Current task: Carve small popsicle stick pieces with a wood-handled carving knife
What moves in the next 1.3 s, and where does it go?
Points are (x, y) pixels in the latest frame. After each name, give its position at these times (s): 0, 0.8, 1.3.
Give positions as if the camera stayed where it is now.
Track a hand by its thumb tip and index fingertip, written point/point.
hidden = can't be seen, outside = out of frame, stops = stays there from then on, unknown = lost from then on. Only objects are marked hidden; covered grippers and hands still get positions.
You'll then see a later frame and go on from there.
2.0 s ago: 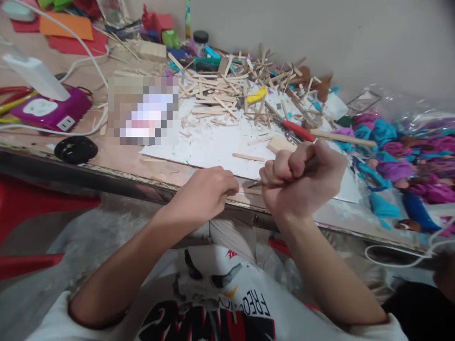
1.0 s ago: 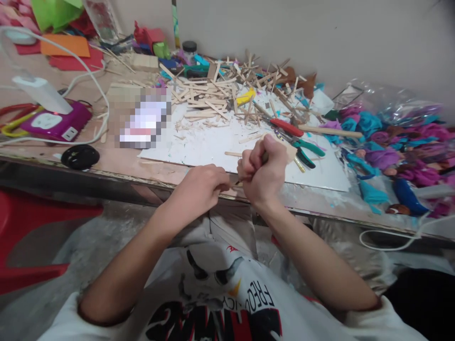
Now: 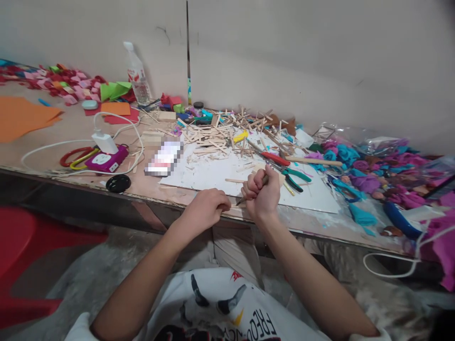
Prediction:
wood-handled carving knife: (254, 190) (247, 190) (263, 201)
right hand: (258, 164)/(249, 162) (239, 167)/(236, 163) (240, 200)/(241, 208)

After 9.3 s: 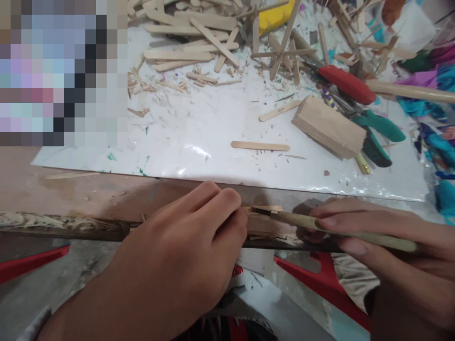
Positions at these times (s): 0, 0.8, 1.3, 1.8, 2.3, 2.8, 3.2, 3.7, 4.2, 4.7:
wood-handled carving knife: (333, 229) (313, 214) (313, 215) (313, 215) (316, 213) (313, 214) (312, 215) stops
left hand: (219, 220)/(231, 237) (231, 209)/(230, 241) (230, 212)/(233, 236) (229, 213)/(230, 237) (237, 213)/(233, 234) (231, 215)/(235, 233) (223, 213)/(232, 238) stops
right hand: (332, 228)/(318, 225) (307, 208)/(282, 208) (316, 213)/(297, 223) (309, 211)/(287, 215) (317, 208)/(294, 208) (303, 214)/(286, 219) (307, 210)/(283, 221) (303, 216)/(284, 226) (288, 234)/(283, 211) (309, 216)/(283, 222)

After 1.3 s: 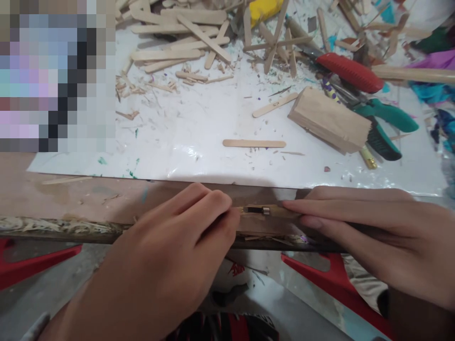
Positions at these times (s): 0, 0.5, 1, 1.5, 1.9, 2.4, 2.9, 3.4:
left hand: (221, 212)/(228, 236) (220, 214)/(225, 237) (227, 214)/(227, 234) (222, 216)/(229, 234) (214, 213)/(226, 238) stops
right hand: (313, 212)/(292, 223) (306, 210)/(283, 215) (315, 207)/(290, 207) (301, 213)/(281, 218) (304, 209)/(278, 221) (301, 216)/(279, 226) (285, 234)/(280, 210) (307, 215)/(277, 222)

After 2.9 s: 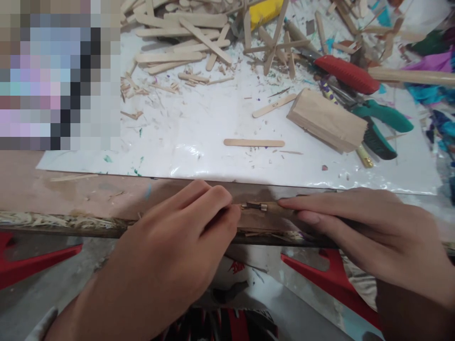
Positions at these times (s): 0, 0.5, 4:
right hand: (284, 230)/(279, 207) (305, 212)/(277, 218) unknown

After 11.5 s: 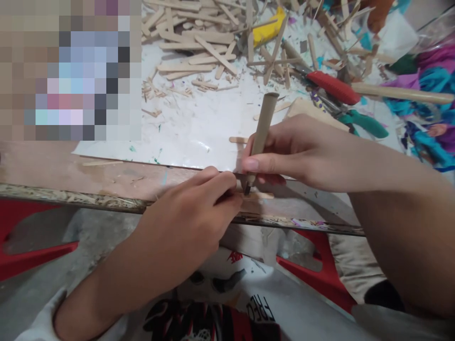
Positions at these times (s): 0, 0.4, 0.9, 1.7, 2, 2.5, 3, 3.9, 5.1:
wood-handled carving knife: (260, 140) (257, 140) (293, 140) (280, 150) (338, 145) (341, 190) (337, 200) (324, 170) (321, 162)
left hand: (218, 197)/(238, 205) (217, 195)/(240, 207) (224, 195)/(238, 203) (223, 194)/(240, 205) (226, 197)/(234, 207) (219, 198)/(239, 206) (214, 196)/(234, 209) (221, 197)/(233, 209) (224, 197)/(230, 213)
right hand: (233, 169)/(258, 184) (227, 172)/(257, 183) (251, 168)/(257, 185) (252, 180)/(258, 198) (275, 173)/(273, 187) (282, 198)/(283, 208) (276, 207)/(273, 209) (276, 183)/(272, 185) (268, 177)/(268, 185)

